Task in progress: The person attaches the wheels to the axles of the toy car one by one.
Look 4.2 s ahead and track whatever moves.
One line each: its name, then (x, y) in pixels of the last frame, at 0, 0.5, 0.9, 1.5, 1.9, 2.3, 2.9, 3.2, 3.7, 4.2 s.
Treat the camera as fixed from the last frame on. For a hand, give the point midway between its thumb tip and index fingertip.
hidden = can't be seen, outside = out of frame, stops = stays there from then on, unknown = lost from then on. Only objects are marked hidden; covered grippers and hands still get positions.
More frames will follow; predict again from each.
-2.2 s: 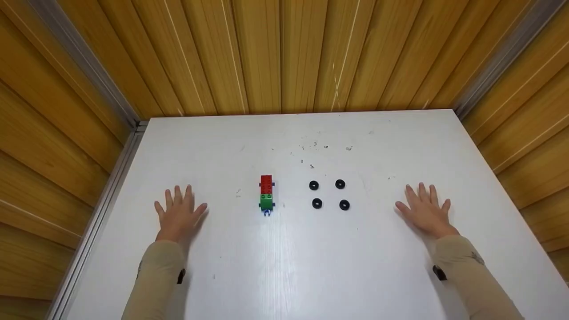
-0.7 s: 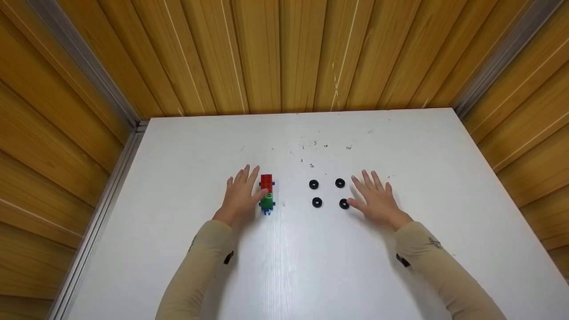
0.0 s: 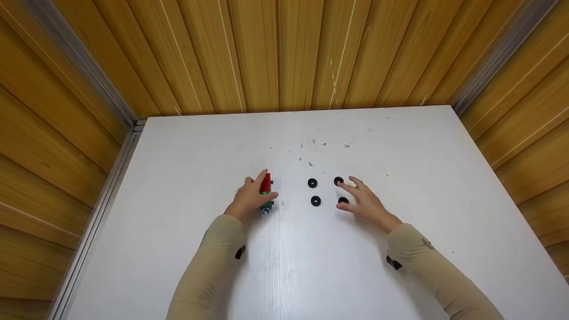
left hand: (277, 185) (278, 185) (275, 186) (276, 186) (272, 185) (268, 183) (261, 183) (261, 185) (267, 188) (266, 193)

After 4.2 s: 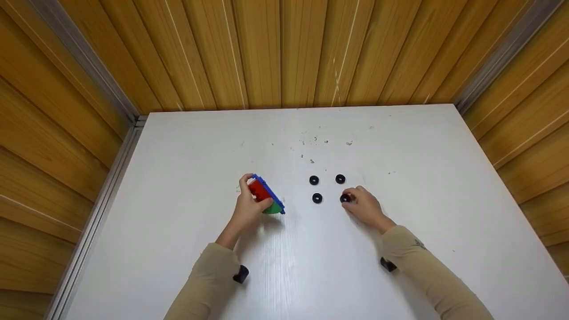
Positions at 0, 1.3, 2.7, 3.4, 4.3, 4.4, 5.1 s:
red, green and blue toy car: (267, 196) (270, 196) (280, 196) stops
black toy wheel: (345, 198) (343, 190) (318, 197) (309, 201) (305, 203) stops
left hand: (267, 190) (270, 188) (279, 186) (283, 185) stops
right hand: (348, 201) (346, 194) (320, 202) (312, 206) (307, 208) stops

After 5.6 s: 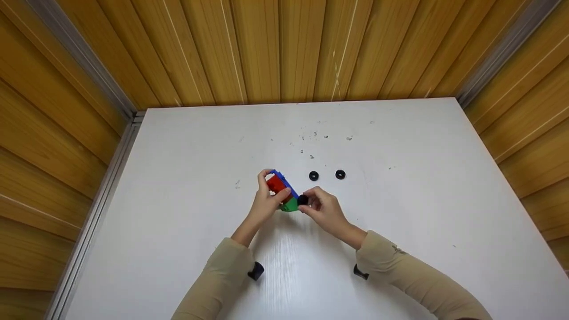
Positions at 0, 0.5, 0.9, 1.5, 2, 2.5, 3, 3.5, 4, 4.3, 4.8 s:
black toy wheel: (303, 200) (301, 200) (299, 201) (298, 205) (300, 208) (302, 211) (299, 213) stops
right hand: (305, 206) (303, 205) (301, 205) (300, 209) (301, 213) (304, 216) (311, 214) (321, 197) (321, 192) (319, 194) (319, 197)

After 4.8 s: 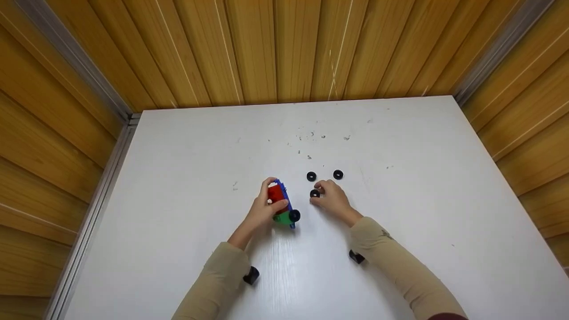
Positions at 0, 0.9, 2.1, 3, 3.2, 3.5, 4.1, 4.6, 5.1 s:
black toy wheel: (315, 194) (316, 194) (319, 182) (307, 189) (303, 191) (300, 192) (295, 192) stops
right hand: (317, 197) (319, 198) (322, 185) (310, 193) (307, 195) (303, 196) (299, 196) stops

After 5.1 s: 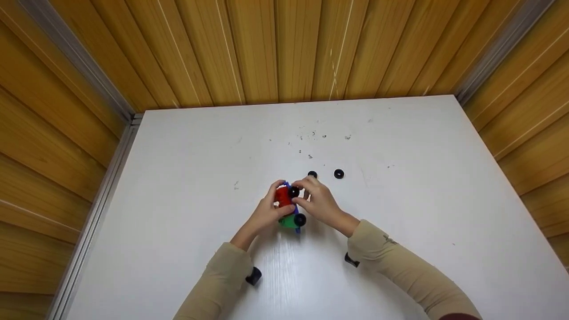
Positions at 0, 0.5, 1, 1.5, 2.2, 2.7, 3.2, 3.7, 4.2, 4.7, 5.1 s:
right hand: (297, 196) (298, 197) (298, 199) (298, 200) (298, 199) (295, 199) (296, 203) (298, 205) (300, 206) (302, 204) (313, 193)

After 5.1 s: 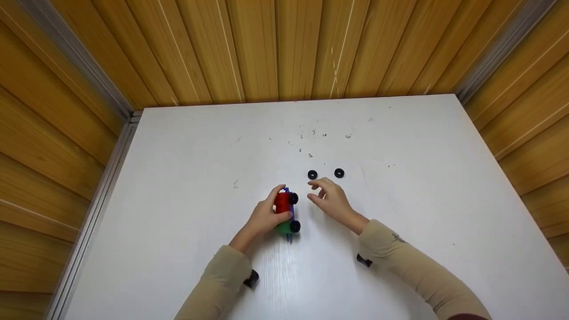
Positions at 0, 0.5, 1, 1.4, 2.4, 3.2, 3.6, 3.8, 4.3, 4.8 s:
red, green and blue toy car: (284, 213) (284, 211) (284, 211) (284, 212) (289, 210) (292, 210) (294, 209) (294, 206) (296, 198) (295, 201)
black toy wheel: (293, 198) (294, 197) (293, 197) (295, 198) (303, 204) (309, 214) (310, 215) (309, 213) (308, 208) hidden
left hand: (294, 202) (292, 197) (291, 199) (291, 202) (298, 205) (304, 211) (303, 210) (302, 205) (292, 193) (292, 193)
right hand: (313, 192) (330, 179) (341, 176) (344, 177) (315, 193) (308, 204) (311, 206) stops

